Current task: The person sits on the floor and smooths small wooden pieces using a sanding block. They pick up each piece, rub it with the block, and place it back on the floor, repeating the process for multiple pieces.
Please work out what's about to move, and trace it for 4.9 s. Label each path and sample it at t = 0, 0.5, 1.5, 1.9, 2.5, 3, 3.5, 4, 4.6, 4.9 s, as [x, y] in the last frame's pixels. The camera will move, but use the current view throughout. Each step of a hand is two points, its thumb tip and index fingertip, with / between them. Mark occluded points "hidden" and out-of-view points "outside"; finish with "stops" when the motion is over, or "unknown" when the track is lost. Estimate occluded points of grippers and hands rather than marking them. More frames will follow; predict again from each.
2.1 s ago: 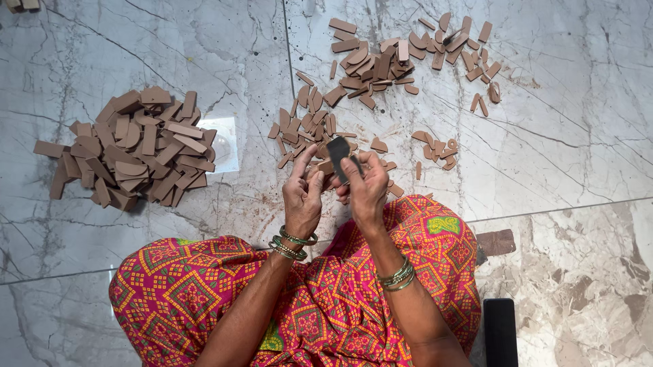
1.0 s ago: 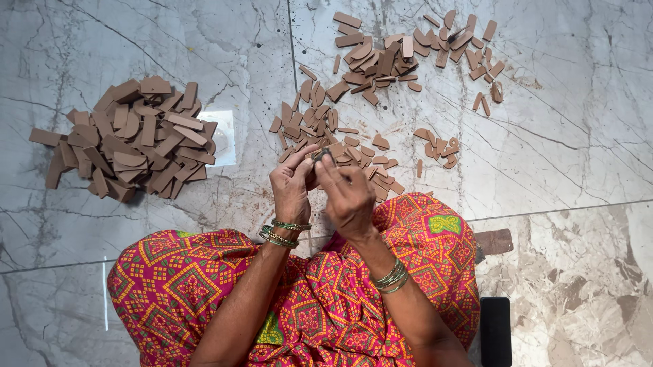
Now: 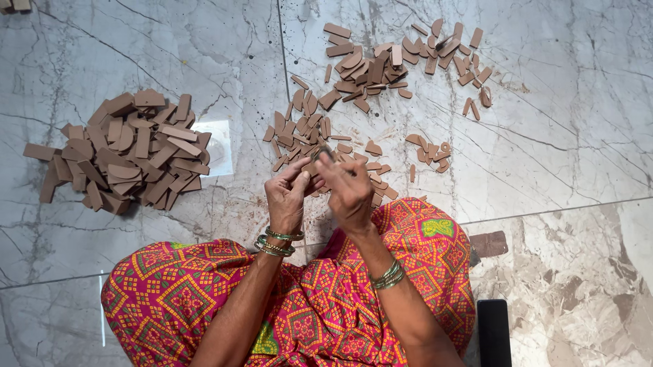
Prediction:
black sanding pad: [324, 154] [348, 157] [357, 155] [319, 158] [315, 163] [334, 157] [349, 163] [315, 171] [314, 169] [347, 156]
long rectangular wooden piece: [311, 168] [326, 178] [312, 161] [309, 175] [309, 178] [317, 165] [324, 174] [307, 177] [306, 174] [321, 166]
left hand: [307, 172]/[311, 158] [309, 175]/[315, 161] [306, 166]/[306, 161] [311, 175]/[311, 171] [314, 177]/[315, 178] [307, 171]/[325, 176] [319, 179]/[328, 186] [303, 166]/[313, 182] [302, 167]/[312, 177] [302, 168]/[310, 170]
right hand: [334, 171]/[318, 158] [355, 162]/[353, 150] [360, 161]/[363, 148] [334, 175]/[323, 156] [336, 176]/[321, 165] [342, 170]/[336, 152] [343, 172]/[350, 158] [323, 183]/[322, 164] [332, 179]/[317, 167] [358, 167]/[354, 146]

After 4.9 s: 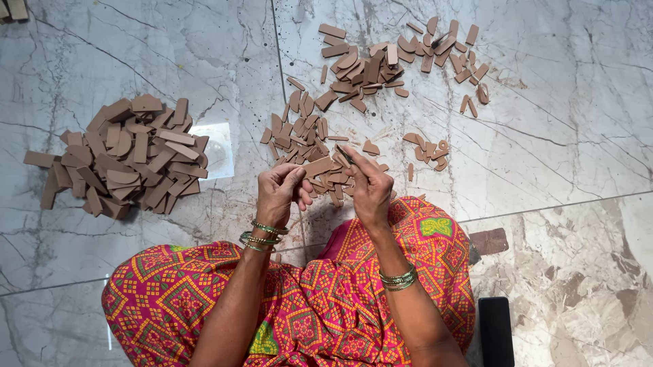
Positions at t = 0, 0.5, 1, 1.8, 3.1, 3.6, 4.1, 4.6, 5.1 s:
black sanding pad: [345, 156] [347, 153] [325, 182] [318, 184] [324, 156] [312, 171] [311, 177] [333, 165] [304, 182]
long rectangular wooden piece: [318, 167] [313, 166] [264, 151] [184, 126] stops
half-round wooden piece: [306, 104] [306, 104] [306, 104] hidden [309, 168] [304, 174] [302, 179] [308, 167] [297, 183]
left hand: [300, 169]/[308, 170] [294, 168]/[302, 168] [143, 140]/[157, 136] [303, 106]/[308, 99] [261, 159]/[312, 148] [263, 162]/[313, 150] [256, 162]/[313, 149] [296, 165]/[307, 152] [274, 162]/[317, 153]
right hand: [356, 167]/[351, 147] [355, 166]/[349, 147] [336, 187]/[324, 174] [332, 191]/[324, 178] [327, 178]/[317, 159] [313, 183]/[302, 165] [315, 186]/[301, 172] [343, 178]/[336, 160] [310, 201]/[298, 180]

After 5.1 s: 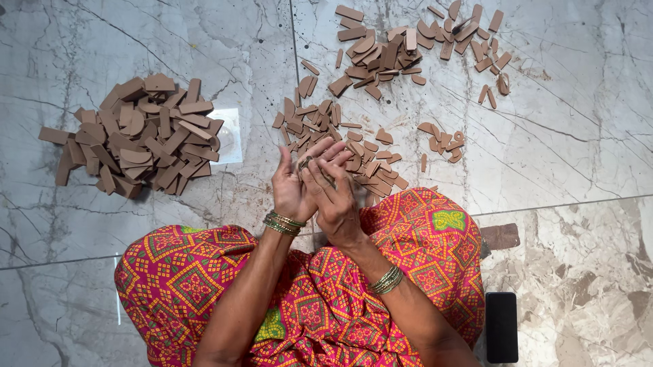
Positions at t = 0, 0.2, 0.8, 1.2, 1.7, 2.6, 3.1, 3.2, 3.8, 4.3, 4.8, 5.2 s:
black sanding pad: [315, 168] [324, 152] [312, 169] [317, 166] [344, 165] [326, 158] [338, 158] [338, 159] [327, 161] [332, 158] [340, 156] [337, 157]
half-round wooden piece: [308, 169] [311, 166] [314, 164] [316, 163] [318, 161] [317, 169] [326, 162] [325, 162] [320, 168] [323, 167] stops
left hand: [285, 148]/[329, 140] [280, 144]/[327, 132] [274, 145]/[329, 131] [279, 149]/[326, 134] [321, 166]/[324, 150] [326, 168]/[323, 162] [330, 160]/[329, 152] [329, 160]/[327, 153] [326, 170]/[324, 162] [323, 166]/[324, 160] [326, 167]/[326, 159] [331, 164]/[328, 160]
right hand: [320, 188]/[309, 166] [323, 174]/[322, 153] [318, 177]/[311, 161] [319, 179]/[309, 164] [357, 161]/[353, 156] [337, 174]/[329, 154] [346, 169]/[341, 153] [345, 168]/[340, 152] [341, 174]/[330, 157] [345, 176]/[335, 154] [346, 166]/[339, 152] [347, 168]/[343, 152]

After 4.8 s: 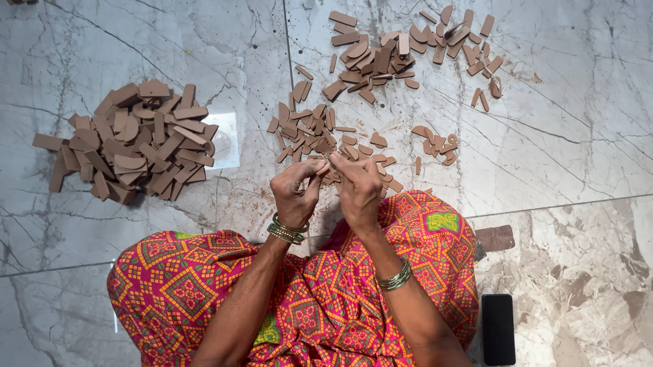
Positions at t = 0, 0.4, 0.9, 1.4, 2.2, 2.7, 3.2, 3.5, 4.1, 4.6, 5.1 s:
black sanding pad: [335, 160] [332, 161] [326, 154] [327, 157] [322, 162] [324, 155] [343, 156] [325, 152] [300, 187] [343, 165] [297, 181]
half-round wooden piece: [322, 170] [321, 171] [319, 174] [317, 171] [315, 173] [317, 169] [312, 165] [318, 163] [303, 163] [305, 172] [308, 172]
left hand: [321, 171]/[320, 163] [326, 168]/[323, 164] [322, 170]/[314, 176] [320, 166]/[315, 168] [320, 170]/[323, 156] [319, 172]/[319, 163] [316, 159]/[324, 159] [306, 153]/[323, 143] [293, 151]/[307, 145] [284, 142]/[317, 140] [260, 140]/[324, 142]
right hand: [341, 170]/[333, 156] [342, 171]/[338, 156] [336, 174]/[327, 154] [338, 175]/[327, 158] [340, 182]/[325, 167] [343, 172]/[331, 154] [351, 165]/[349, 146] [341, 170]/[330, 152] [322, 196]/[306, 183] [353, 166]/[349, 148] [316, 192]/[299, 179]

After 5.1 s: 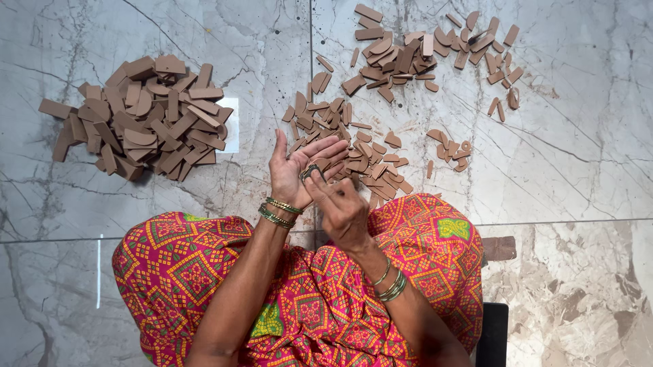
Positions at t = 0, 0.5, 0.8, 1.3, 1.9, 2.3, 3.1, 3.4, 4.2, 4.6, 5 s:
black sanding pad: [309, 173] [325, 164] [322, 159] [339, 151] [343, 163] [353, 155] [335, 151] [339, 148] [332, 161] [358, 160] [364, 145]
half-round wooden piece: [319, 165] [317, 166] [318, 164] [324, 160] [324, 169] [343, 161] [326, 161] [328, 157] [321, 173] [343, 154] [342, 158]
left hand: [274, 128]/[338, 136] [275, 127]/[341, 131] [273, 128]/[343, 133] [275, 127]/[343, 133] [295, 133]/[338, 143] [331, 150]/[345, 151] [289, 138]/[346, 141] [284, 132]/[348, 136] [322, 151]/[336, 154] [336, 155]/[340, 147] [335, 161]/[339, 153]
right hand: [327, 186]/[312, 171] [338, 178]/[324, 158] [338, 179]/[322, 161] [356, 170]/[345, 149] [339, 171]/[338, 161] [357, 159]/[361, 151] [340, 170]/[333, 151] [343, 170]/[335, 154] [344, 172]/[336, 160] [364, 163]/[355, 153] [370, 159]/[368, 143]

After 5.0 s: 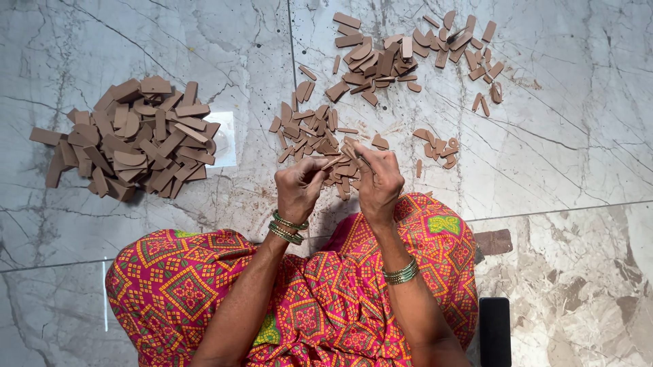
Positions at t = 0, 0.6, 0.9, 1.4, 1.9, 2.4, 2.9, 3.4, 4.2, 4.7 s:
black sanding pad: [350, 149] [338, 149] [325, 160] [337, 146] [336, 156] [351, 154] [363, 145] [325, 157] [324, 157] [403, 141]
half-round wooden piece: [331, 163] [324, 163] [317, 170] [323, 161] [319, 163] [324, 165] [325, 159] [314, 168] [313, 169] hidden
left hand: [324, 167]/[327, 159] [319, 167]/[320, 161] [318, 171]/[319, 162] [320, 168]/[319, 167] [317, 165]/[319, 160] [324, 170]/[325, 161] [319, 163]/[318, 162] [317, 169]/[314, 173] [310, 167]/[308, 175] [201, 134]/[193, 123]
right hand: [358, 162]/[354, 147] [345, 170]/[336, 151] [342, 176]/[326, 157] [344, 173]/[334, 152] [338, 174]/[329, 159] [351, 169]/[336, 156] [371, 159]/[361, 141] [339, 173]/[323, 157] [342, 169]/[325, 155] [406, 155]/[407, 136]

